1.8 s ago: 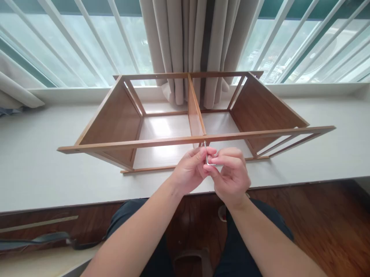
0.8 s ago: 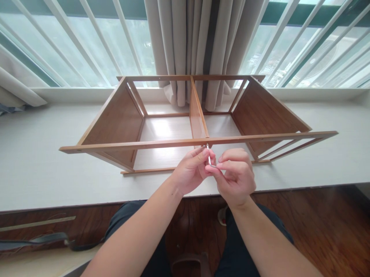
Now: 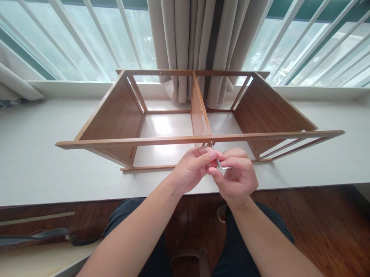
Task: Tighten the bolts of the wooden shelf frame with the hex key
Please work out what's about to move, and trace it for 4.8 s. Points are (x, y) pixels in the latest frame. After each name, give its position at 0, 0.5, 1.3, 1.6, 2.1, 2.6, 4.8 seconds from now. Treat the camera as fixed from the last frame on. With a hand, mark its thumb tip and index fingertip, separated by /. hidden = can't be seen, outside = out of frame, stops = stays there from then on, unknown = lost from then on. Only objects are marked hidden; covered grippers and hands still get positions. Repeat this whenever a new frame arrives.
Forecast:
left hand: (219, 151)/(222, 160) (218, 150)/(222, 160) (217, 148)/(219, 158) (218, 147)/(218, 157) (217, 146)/(218, 154) (226, 170)/(222, 180) (233, 218)/(228, 220)
right hand: (209, 169)/(222, 167) (212, 165)/(227, 161) (212, 167)/(219, 163) (214, 165)/(221, 162) (214, 167)/(223, 162) (216, 168)/(226, 159) (216, 169)/(226, 160)

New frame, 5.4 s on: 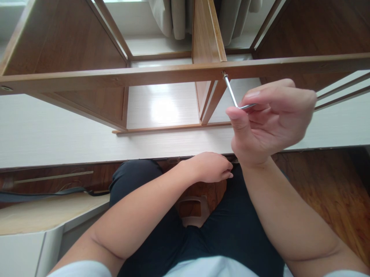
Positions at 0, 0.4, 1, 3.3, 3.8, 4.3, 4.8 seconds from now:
silver L-shaped hex key: (232, 95) (232, 95) (232, 96) (232, 93) (232, 92) (231, 92) (239, 81)
small metal bolt: (225, 75) (225, 75) (225, 75) (225, 70) (224, 72) (224, 73) (229, 57)
right hand: (223, 118)/(245, 99) (224, 118)/(244, 101) (227, 117)/(245, 105) (225, 113)/(252, 103) (228, 112)/(242, 110) (229, 112)/(239, 111) (233, 105)/(247, 101)

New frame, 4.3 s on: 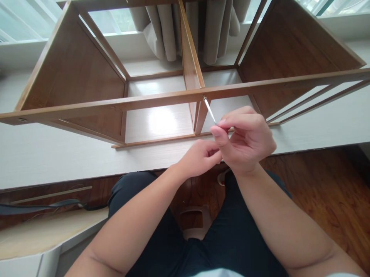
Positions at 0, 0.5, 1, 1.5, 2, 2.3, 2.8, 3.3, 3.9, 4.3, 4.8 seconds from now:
silver L-shaped hex key: (211, 114) (215, 107) (205, 115) (211, 117) (209, 127) (208, 127) (204, 124) (208, 121) (207, 118) (207, 116) (212, 117)
small metal bolt: (205, 98) (205, 89) (201, 96) stops
left hand: (226, 152)/(221, 160) (223, 149)/(218, 151) (209, 130)/(202, 146) (194, 120)/(207, 111) (199, 110)/(202, 119) (197, 118)/(202, 120) (201, 114)/(203, 125) (209, 109)/(209, 121) (208, 107)/(209, 119) (208, 105)/(210, 118) (209, 110)/(215, 125)
right hand: (211, 130)/(219, 129) (211, 126)/(222, 123) (205, 135)/(207, 128) (209, 135)/(209, 127) (209, 138)/(206, 130) (209, 138)/(202, 130) (209, 138)/(201, 131) (209, 139)/(210, 126) (206, 136)/(210, 118) (207, 133)/(214, 111) (214, 130)/(223, 108)

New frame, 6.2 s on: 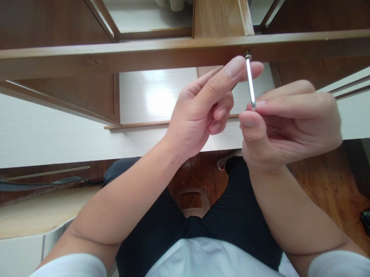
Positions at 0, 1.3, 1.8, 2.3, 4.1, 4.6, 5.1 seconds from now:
silver L-shaped hex key: (251, 85) (266, 88) (269, 84) (269, 82) (262, 85) (263, 84) (258, 89)
left hand: (241, 58)/(261, 72) (256, 51)/(278, 75) (255, 46)/(277, 77) (257, 44)/(279, 69) (249, 54)/(280, 66) (254, 48)/(281, 60) (260, 45)/(276, 73)
right hand: (243, 110)/(252, 101) (259, 111)/(266, 88) unknown

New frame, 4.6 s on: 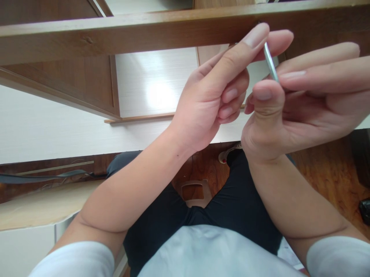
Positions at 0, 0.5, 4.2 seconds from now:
silver L-shaped hex key: (271, 64) (266, 68) (266, 69)
left hand: (262, 22)/(292, 35) (269, 17)/(286, 49) (256, 39)/(282, 31)
right hand: (255, 82)/(284, 75) (239, 93)/(256, 106) (237, 94)/(247, 104)

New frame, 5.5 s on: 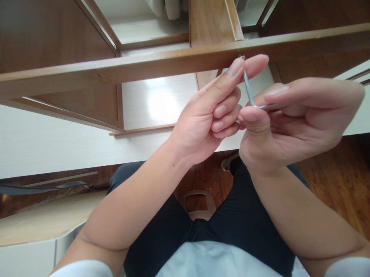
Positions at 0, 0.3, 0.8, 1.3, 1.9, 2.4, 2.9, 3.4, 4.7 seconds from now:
left hand: (239, 59)/(268, 66) (240, 57)/(272, 69) (244, 57)/(256, 85) (237, 62)/(256, 77) (240, 60)/(258, 68) (239, 63)/(255, 72) (242, 61)/(250, 77) (245, 63)/(256, 83) (241, 58)/(270, 81)
right hand: (239, 110)/(271, 96) (242, 109)/(264, 93) (237, 115)/(250, 107) (228, 121)/(239, 116) (225, 124)/(277, 85) (230, 121)/(247, 115) (242, 114)/(244, 119) (236, 114)/(242, 126) unknown

